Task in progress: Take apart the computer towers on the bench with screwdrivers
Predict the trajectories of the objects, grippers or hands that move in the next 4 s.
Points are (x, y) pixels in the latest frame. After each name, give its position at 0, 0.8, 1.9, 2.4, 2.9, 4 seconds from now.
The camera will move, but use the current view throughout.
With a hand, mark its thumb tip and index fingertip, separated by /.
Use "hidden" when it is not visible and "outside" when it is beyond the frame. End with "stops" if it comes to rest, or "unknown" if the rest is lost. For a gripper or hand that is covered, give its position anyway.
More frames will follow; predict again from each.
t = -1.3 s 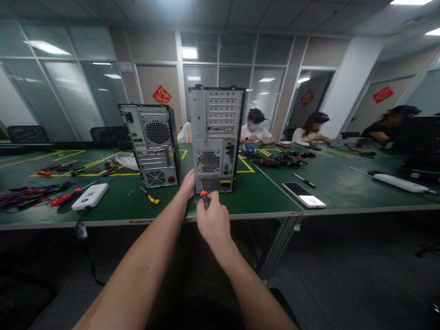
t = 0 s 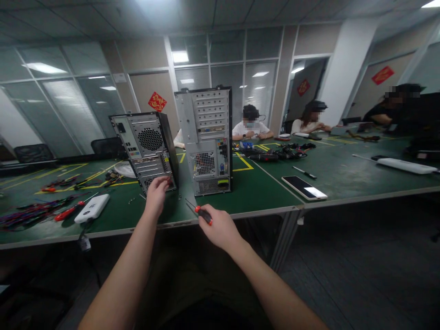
red and black screwdriver: (200, 212) (194, 212) (216, 224) (216, 225) (215, 225) (230, 209)
small silver screw: (179, 198) hidden (194, 199) (194, 199) (194, 199) (214, 185)
left hand: (168, 180)/(168, 178) (170, 191)/(171, 190) (194, 200)/(195, 196) (194, 199)/(194, 197) (194, 199)/(195, 197) (196, 201)/(195, 193)
right hand: (202, 217)/(199, 213) (196, 217)/(193, 212) (219, 232)/(216, 223) (218, 234)/(215, 224) (217, 234)/(215, 225) (231, 216)/(233, 217)

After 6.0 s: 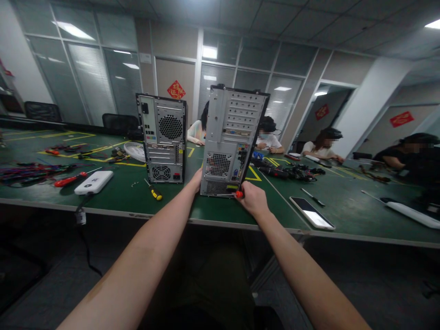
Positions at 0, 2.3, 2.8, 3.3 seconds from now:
red and black screwdriver: (236, 194) (264, 206) (262, 213) (258, 209)
right hand: (236, 193)/(240, 191) (261, 213)/(264, 207) (264, 220)/(265, 215) (260, 217)/(259, 210)

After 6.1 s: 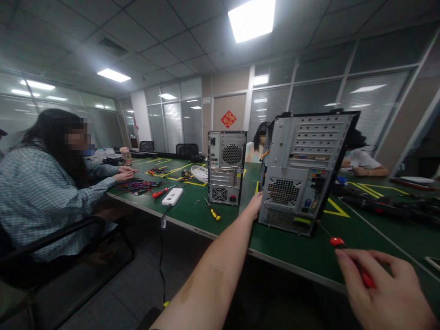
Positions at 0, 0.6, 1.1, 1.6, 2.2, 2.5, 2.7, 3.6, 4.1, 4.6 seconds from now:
red and black screwdriver: hidden (340, 249) (341, 252) (341, 252) (339, 248) (333, 231) (335, 228) (332, 245) (343, 247) (346, 256)

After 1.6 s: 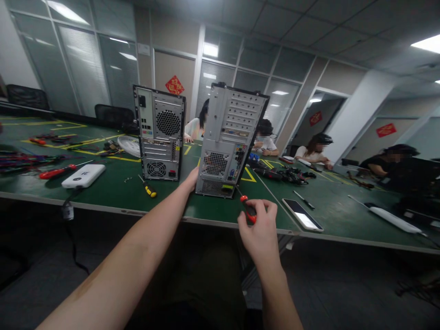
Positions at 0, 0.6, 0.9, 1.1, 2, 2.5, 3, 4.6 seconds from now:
red and black screwdriver: (245, 202) (245, 200) (243, 188) (245, 186) (242, 198) (247, 198) (248, 204) (233, 195)
right hand: (245, 209)/(245, 205) (246, 208)/(244, 201) (249, 197)/(244, 192) (247, 190)/(247, 189) (244, 204)/(244, 198) (249, 203)/(251, 203) (249, 210)/(250, 206) (230, 192)/(239, 194)

